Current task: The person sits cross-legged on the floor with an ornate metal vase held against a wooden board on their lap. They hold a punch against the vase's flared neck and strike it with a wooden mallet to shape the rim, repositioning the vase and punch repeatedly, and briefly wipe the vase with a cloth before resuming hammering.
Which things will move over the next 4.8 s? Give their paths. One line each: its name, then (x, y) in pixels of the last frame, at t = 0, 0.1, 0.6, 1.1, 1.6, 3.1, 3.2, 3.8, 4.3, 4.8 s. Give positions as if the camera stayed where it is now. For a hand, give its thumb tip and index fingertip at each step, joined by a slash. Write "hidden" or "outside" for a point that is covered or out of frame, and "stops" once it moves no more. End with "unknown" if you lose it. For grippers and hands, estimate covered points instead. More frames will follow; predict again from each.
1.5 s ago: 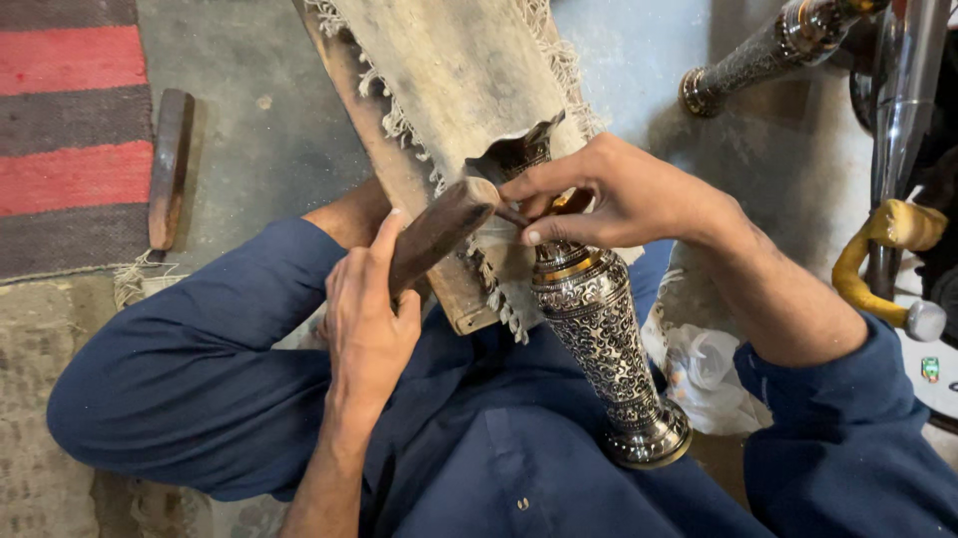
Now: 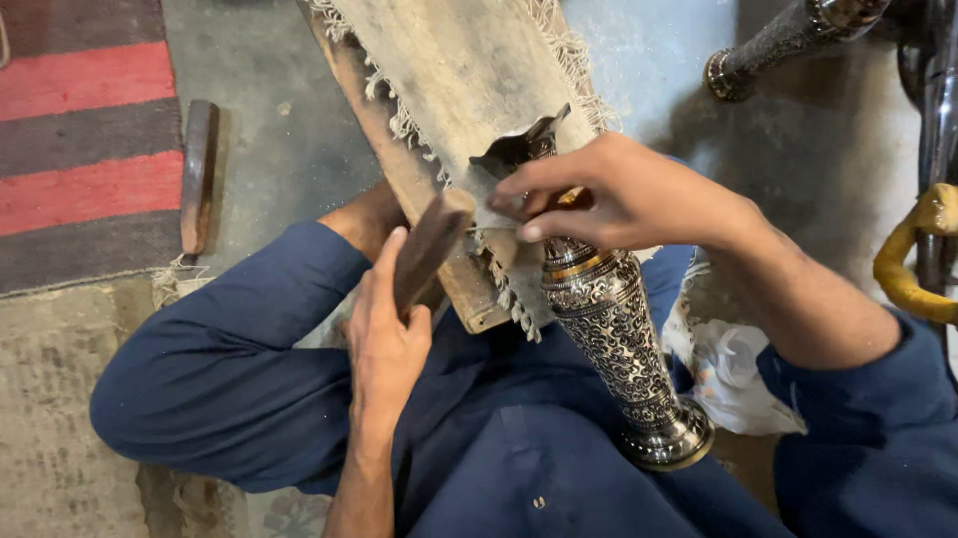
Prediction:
wooden mallet stick: (430, 247) (382, 254) (379, 252) (411, 223) (404, 228) (371, 215) (348, 222) (391, 307) (434, 346) (434, 346)
small metal punch: (509, 208) (534, 203) (501, 223) (490, 223) (492, 225) (505, 205) (501, 211) (554, 170) (574, 166) (604, 176)
left hand: (415, 307)/(392, 236) (409, 309)/(368, 250) (382, 307)/(351, 246) (382, 286)/(367, 202) (376, 282)/(376, 201) (381, 273)/(344, 189) (387, 271)/(335, 202) (392, 353)/(364, 296) (526, 155)/(509, 96) (550, 115)/(567, 98)
right hand: (530, 236)/(498, 198) (550, 227)/(520, 185) (528, 255)/(496, 206) (515, 252)/(488, 205) (516, 254)/(485, 209) (523, 239)/(495, 196) (522, 239)/(492, 195) (561, 182)/(547, 141) (581, 182)/(569, 135) (612, 201)/(595, 160)

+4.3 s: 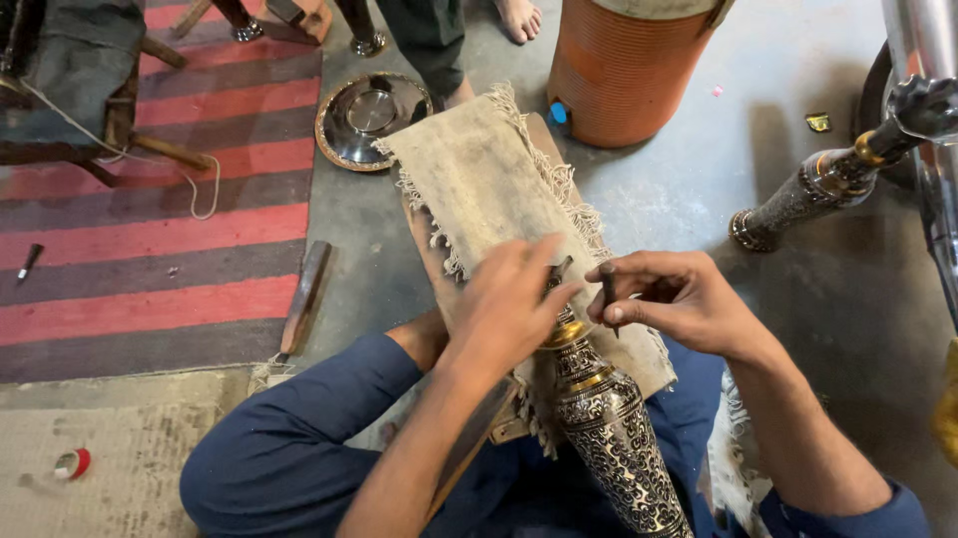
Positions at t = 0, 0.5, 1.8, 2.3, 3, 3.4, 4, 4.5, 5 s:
wooden mallet stick: (467, 456) (467, 456) (436, 347) (475, 350) (432, 348) (445, 348) (438, 349) (448, 361) (414, 367)
small metal punch: (609, 299) (635, 309) (544, 332) (542, 334) (544, 335) (549, 333) (539, 329) (542, 328) (527, 346)
left hand: (566, 288)/(552, 241) (585, 257)/(598, 244) (472, 411)/(445, 345) (456, 407)/(441, 330) (457, 398)/(437, 327) (459, 400)/(432, 328) (464, 410)/(431, 350) (442, 417)/(426, 348) (423, 424)/(397, 363)
right hand: (617, 313)/(603, 273) (643, 332)/(626, 295) (562, 360)/(535, 317) (561, 362)/(536, 319) (563, 362)/(535, 321) (568, 360)/(542, 319) (553, 354)/(528, 312) (559, 352)/(536, 314) (552, 373)/(523, 329)

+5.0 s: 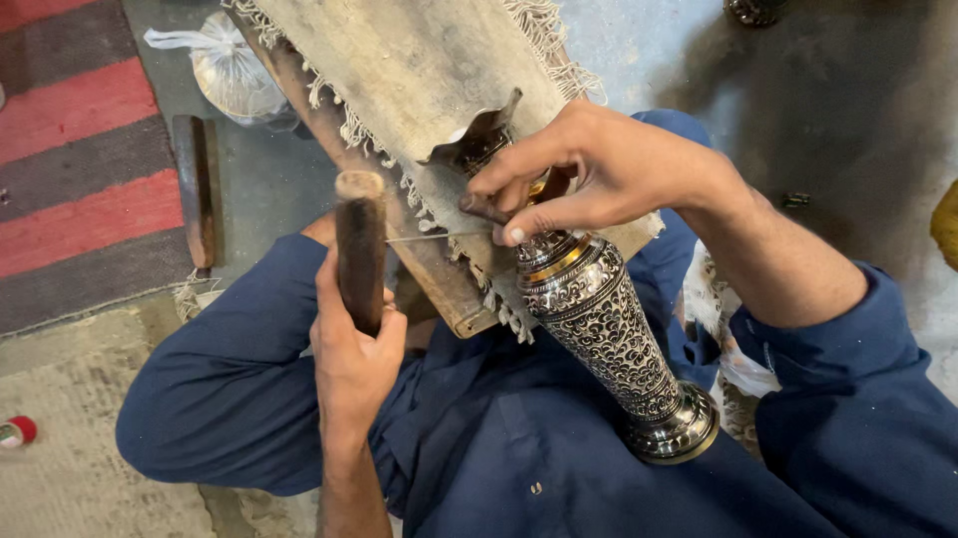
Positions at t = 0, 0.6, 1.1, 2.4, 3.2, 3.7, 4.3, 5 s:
wooden mallet stick: (361, 254) (384, 233) (293, 245) (361, 230) (401, 317) (432, 343) (432, 343) (414, 268)
small metal punch: (484, 211) (470, 214) (469, 213) (494, 198) (598, 91) (613, 107) (593, 142) (508, 189)
ornate engraved metal vase: (584, 299) (584, 299) (584, 299) (584, 299) (584, 299) (581, 291) (591, 280) (602, 281)
left hand: (390, 305)/(342, 250) (366, 289)/(322, 213) (354, 277)/(310, 203) (378, 280)/(334, 200) (406, 367)/(382, 306) (517, 99)/(504, 50) (546, 58)/(564, 15) (463, 330)/(438, 285)
right hand: (517, 238)/(476, 191) (499, 241)/(457, 199) (503, 240)/(459, 201) (524, 226)/(477, 179) (589, 124)/(574, 84) (610, 133)/(593, 64) (605, 174)/(584, 123) (533, 218)/(493, 173)

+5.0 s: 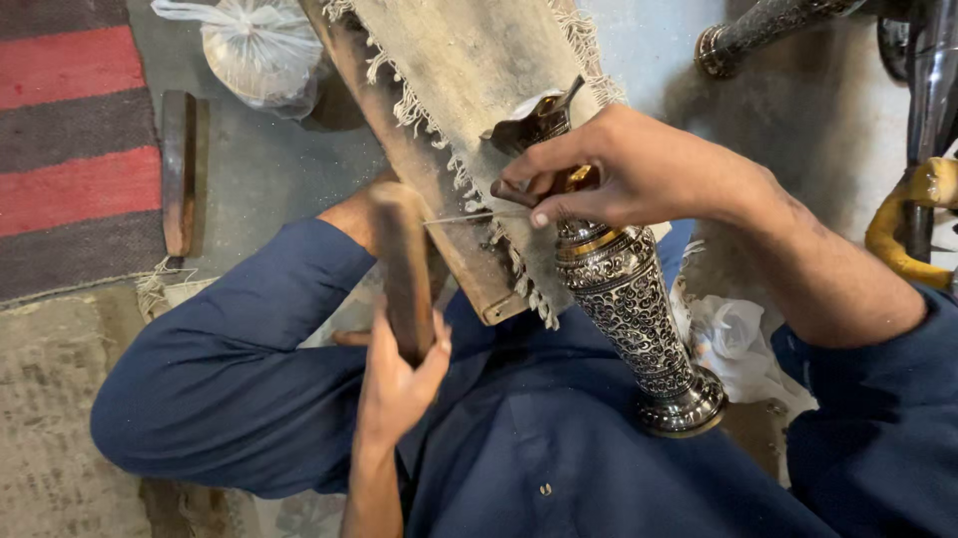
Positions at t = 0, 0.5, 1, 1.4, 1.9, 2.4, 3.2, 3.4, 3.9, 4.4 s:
wooden mallet stick: (406, 272) (429, 230) (436, 223) (438, 222) (413, 225) (402, 221) (411, 229) (377, 245) (392, 255) (330, 236)
small metal punch: (515, 196) (510, 189) (506, 190) (510, 192) (508, 192) (514, 194) (514, 187) (498, 203) (516, 190) (486, 202)
left hand: (446, 340)/(421, 294) (434, 292)/(403, 228) (427, 284)/(399, 207) (419, 275)/(394, 207) (414, 272)/(380, 205) (422, 270)/(372, 207) (439, 285)/(394, 211) (428, 290)/(393, 221) (423, 310)/(385, 255) (405, 289)/(347, 241)
right hand: (537, 225)/(501, 180) (534, 220)/(503, 176) (529, 215)/(495, 175) (531, 216)/(499, 176) (530, 218)/(500, 178) (536, 218)/(502, 178) (536, 212)/(503, 169) (526, 221)/(484, 190) (541, 218)/(509, 177) (515, 231)/(481, 187)

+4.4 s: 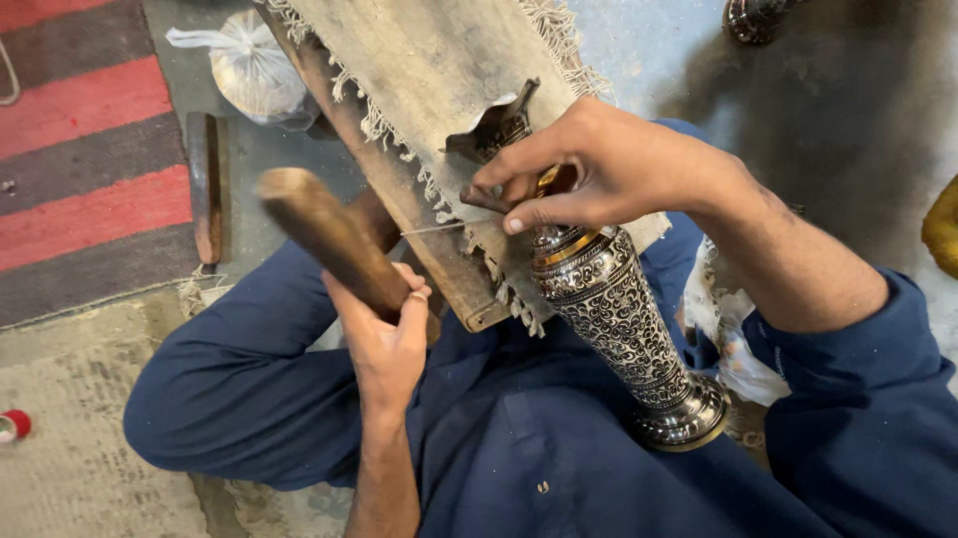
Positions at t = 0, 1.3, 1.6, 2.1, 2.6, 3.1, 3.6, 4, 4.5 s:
wooden mallet stick: (337, 242) (381, 222) (398, 219) (373, 214) (420, 223) (347, 250) (342, 245) (364, 225) (411, 217)
small metal punch: (485, 202) (483, 204) (487, 202) (504, 194) (493, 198) (507, 193) (474, 214) (467, 206) (475, 209)
left hand: (419, 286)/(363, 242) (393, 264)/(357, 220) (397, 266)/(366, 212) (407, 260)/(371, 206) (406, 272)/(363, 210) (391, 299)/(352, 253) (365, 297)/(315, 242) (366, 286)/(337, 201) (356, 279)/(340, 191)
right hand: (516, 229)/(480, 186) (512, 232)/(472, 192) (515, 230)/(477, 191) (531, 219)/(493, 182) (523, 223)/(486, 192) (540, 215)/(502, 175) (505, 241)/(466, 200) (498, 234)/(463, 194) (500, 234)/(460, 195)

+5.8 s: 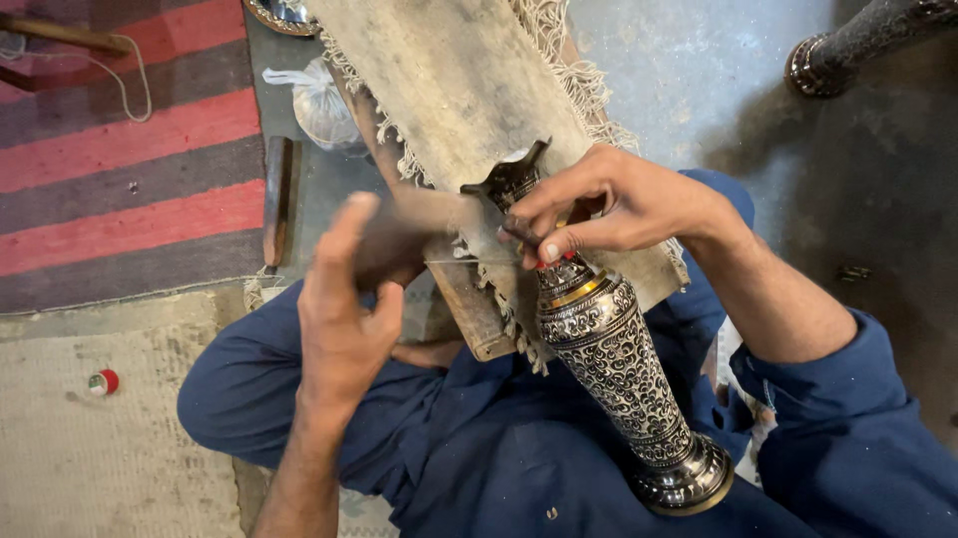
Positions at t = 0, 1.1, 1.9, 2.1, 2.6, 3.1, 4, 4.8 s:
wooden mallet stick: (404, 239) (457, 347) (460, 354) (460, 354) (481, 336) (440, 249) (420, 248) (421, 255)
small metal punch: (522, 233) (648, 136) (676, 163) (579, 202) (546, 223) (551, 219) (544, 223) (541, 224)
ornate engraved metal vase: (599, 335) (599, 335) (604, 331) (601, 325) (627, 325) stops
left hand: (391, 277)/(379, 197) (451, 389)/(445, 316) (563, 116)/(583, 92) (570, 120)/(579, 75) (498, 382)/(481, 334) (494, 302)/(461, 247) (476, 296)/(454, 229) (463, 295)/(443, 231)
right hand: (549, 253)/(514, 218) (642, 160)/(638, 130) (673, 188)/(665, 149) (599, 222)/(575, 182) (568, 256)/(540, 207) (569, 249)/(544, 202) (564, 250)/(534, 211) (560, 252)/(531, 205)

